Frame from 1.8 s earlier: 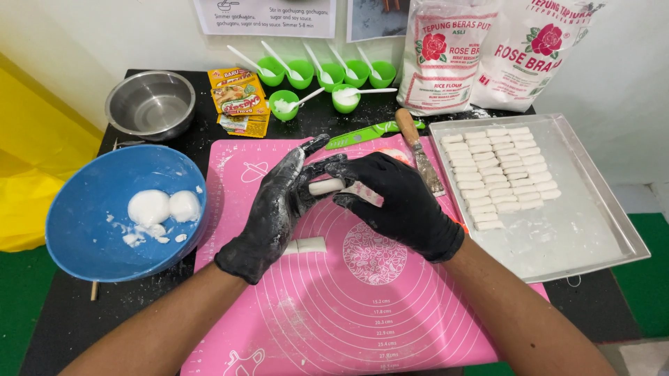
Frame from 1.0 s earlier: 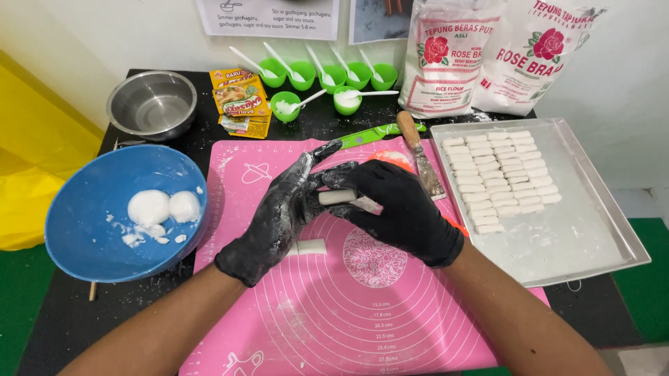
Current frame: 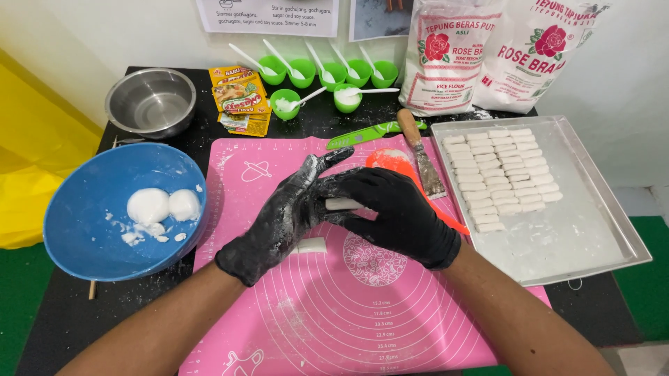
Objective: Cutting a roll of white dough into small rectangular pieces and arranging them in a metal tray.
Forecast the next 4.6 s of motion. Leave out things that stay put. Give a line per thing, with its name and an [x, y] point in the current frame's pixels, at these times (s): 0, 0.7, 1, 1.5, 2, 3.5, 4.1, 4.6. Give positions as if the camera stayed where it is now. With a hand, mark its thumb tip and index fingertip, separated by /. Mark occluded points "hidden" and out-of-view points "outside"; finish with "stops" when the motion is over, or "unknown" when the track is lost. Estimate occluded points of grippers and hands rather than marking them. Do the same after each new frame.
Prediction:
small white dough piece: [343, 204] [337, 200] [338, 201] [336, 200] [337, 202] [504, 161] [513, 232] [502, 241]
left hand: [321, 158]/[353, 152] [311, 155]/[343, 145] [324, 151]/[352, 149] [318, 152]/[347, 150] [319, 153]/[353, 148] [303, 160]/[337, 149] [316, 156]/[339, 145] [314, 160]/[339, 151]
right hand: [334, 216]/[333, 188] [333, 213]/[334, 182] [330, 215]/[334, 183] [325, 216]/[329, 184] [337, 214]/[340, 188] [485, 172]/[490, 148] [504, 245]/[509, 223] [492, 254]/[497, 233]

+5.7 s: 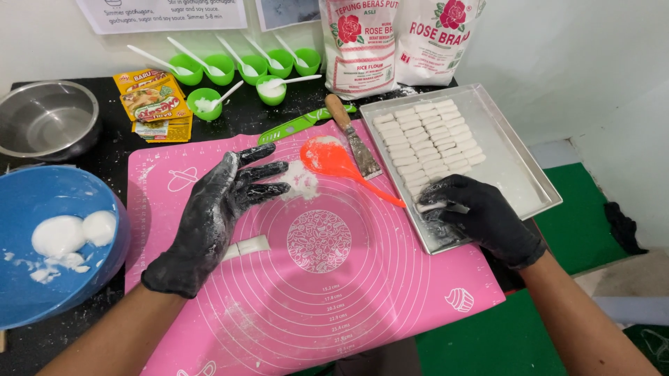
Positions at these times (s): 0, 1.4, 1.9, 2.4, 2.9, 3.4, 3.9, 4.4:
metal scraper with wooden handle: [351, 135] [351, 135] [351, 135] [351, 135] [344, 131] [347, 124] [328, 99] [296, 148]
left hand: [233, 157]/[264, 147] [237, 156]/[269, 146] [238, 160]/[271, 148] [245, 158]/[259, 140] [236, 155]/[235, 151] [251, 166]/[249, 153] [245, 176]/[244, 155] [249, 179]/[239, 155]
right hand: [434, 216]/[429, 199] [439, 210]/[435, 189] [438, 212]/[440, 182] [421, 211]/[426, 171] [346, 158]/[344, 130] [348, 136]/[353, 111] [324, 127]/[325, 94] [296, 166]/[292, 136]

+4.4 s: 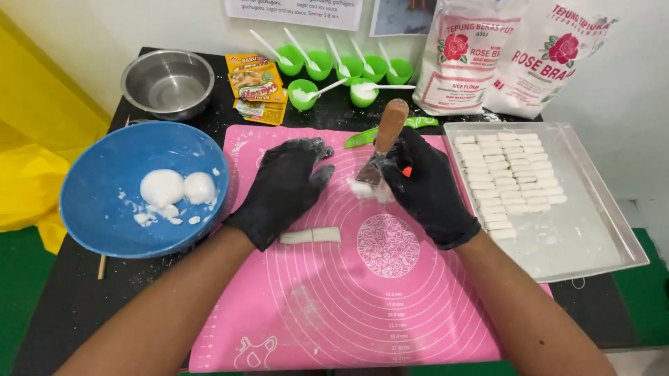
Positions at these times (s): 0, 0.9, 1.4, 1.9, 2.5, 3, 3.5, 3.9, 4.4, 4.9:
small white dough piece: [326, 234] [326, 234] [326, 234] [326, 234] [326, 234] [327, 239] [327, 244] [328, 250] [333, 261] [362, 290]
metal scraper with wooden handle: [382, 149] [388, 153] [347, 169] [335, 172] [331, 171] [327, 175] [327, 179] [326, 185] [327, 197] [330, 231]
right hand: [383, 166]/[386, 137] [379, 170]/[380, 155] [348, 193]/[349, 171] [338, 199]/[334, 167] [331, 200]/[331, 169] [327, 206]/[325, 174] [327, 213]/[324, 184] [327, 218]/[323, 189] [337, 220]/[330, 209] [348, 249]/[331, 226]

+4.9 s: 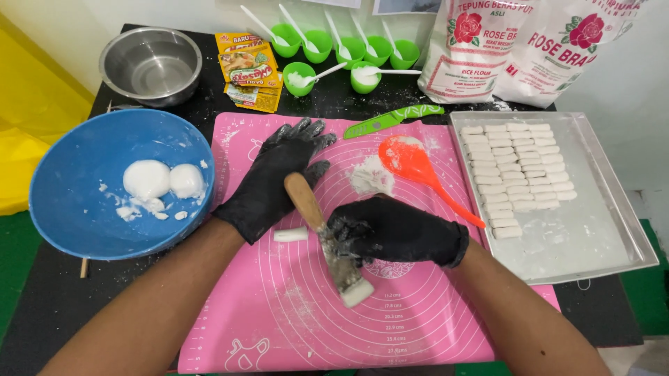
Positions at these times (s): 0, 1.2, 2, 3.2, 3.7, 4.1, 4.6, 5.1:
small white dough piece: [358, 294] [346, 206] [355, 209] [353, 207] [352, 210] [356, 211] [369, 192] [359, 187]
metal scraper with wooden handle: [324, 232] [405, 118] [412, 112] [362, 144] [360, 148] [362, 150] [378, 137] [386, 122]
left hand: [329, 164]/[331, 133] [346, 181]/[344, 173] [368, 214]/[365, 182] [367, 220]/[344, 141] [371, 219]/[349, 143] [366, 218]/[346, 146] [388, 203]/[363, 140] [361, 158]/[374, 163]
right hand: [343, 250]/[325, 225] [398, 144]/[404, 130] [400, 134]/[407, 121] [358, 172]/[365, 149] [358, 175]/[361, 155] [362, 173]/[366, 159] [384, 147]/[379, 142] [389, 152]/[392, 132]

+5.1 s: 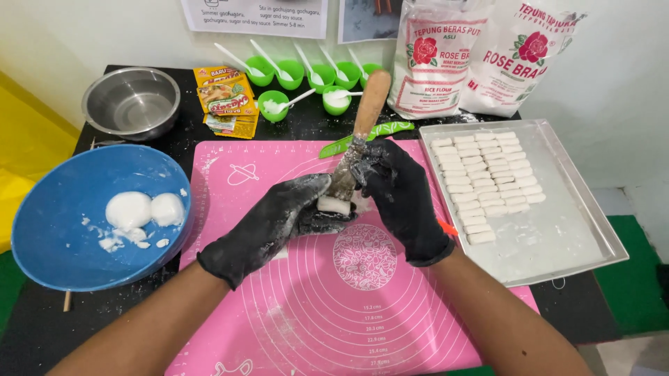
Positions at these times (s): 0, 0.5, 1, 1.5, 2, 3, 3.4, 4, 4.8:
small white dough piece: [333, 206] [333, 197] [330, 193] [333, 193] [338, 196] [331, 190] [333, 189] [338, 194] [344, 198]
metal scraper with wooden handle: [356, 143] [352, 154] [349, 172] [403, 108] [409, 148] [411, 154] stops
left hand: [334, 179]/[349, 182] [324, 174]/[345, 174] [317, 170]/[340, 167] [328, 180]/[337, 161] [335, 189]/[347, 185] [312, 171]/[328, 162] [319, 169]/[341, 161] [321, 163]/[344, 159] [320, 169]/[349, 165]
right hand: [363, 170]/[364, 151] [355, 171]/[359, 167] [357, 181]/[355, 169] [414, 133]/[414, 119] [427, 162]/[420, 153] [331, 202]/[334, 178] [339, 198]/[339, 176] [330, 207]/[333, 182] [328, 215]/[328, 188]

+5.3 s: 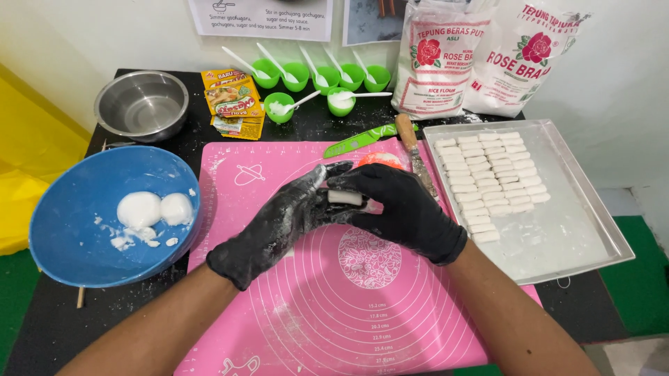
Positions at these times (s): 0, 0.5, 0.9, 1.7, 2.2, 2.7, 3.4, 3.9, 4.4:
left hand: [329, 169]/[355, 166] [322, 162]/[349, 156] [320, 164]/[345, 157] [318, 162]/[359, 163] [308, 157]/[359, 159] [309, 160]/[361, 162] [294, 147]/[352, 152] [294, 145]/[347, 148] [294, 145]/[352, 150]
right hand: [332, 215]/[333, 184] [342, 208]/[344, 182] [349, 200]/[350, 177] [349, 213]/[349, 187] [342, 217]/[343, 190] [343, 216]/[343, 188] [347, 210]/[349, 181] [354, 202]/[358, 179] [345, 204]/[349, 180]

